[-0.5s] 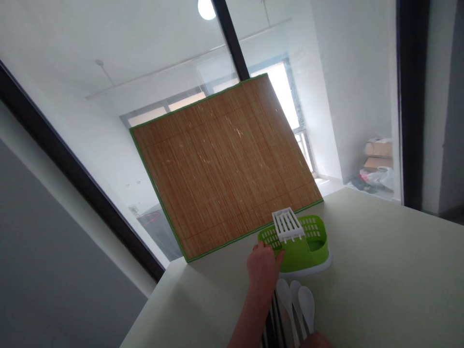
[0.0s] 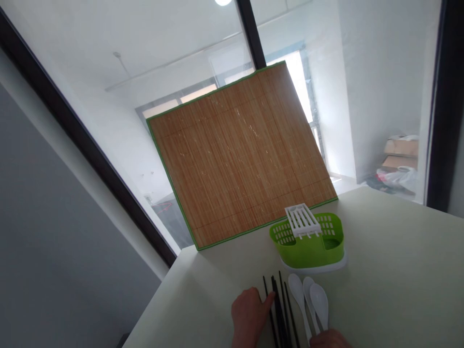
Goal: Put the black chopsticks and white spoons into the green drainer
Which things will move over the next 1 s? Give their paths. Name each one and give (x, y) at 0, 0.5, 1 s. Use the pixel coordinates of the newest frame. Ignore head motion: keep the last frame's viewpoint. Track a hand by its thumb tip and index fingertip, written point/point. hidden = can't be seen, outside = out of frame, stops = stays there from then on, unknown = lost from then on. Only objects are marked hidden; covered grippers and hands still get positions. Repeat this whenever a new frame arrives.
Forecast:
bunch of black chopsticks: (280, 311) (287, 312) (292, 311)
left hand: (270, 292)/(260, 303) (284, 312)/(278, 312) (292, 318)/(288, 312)

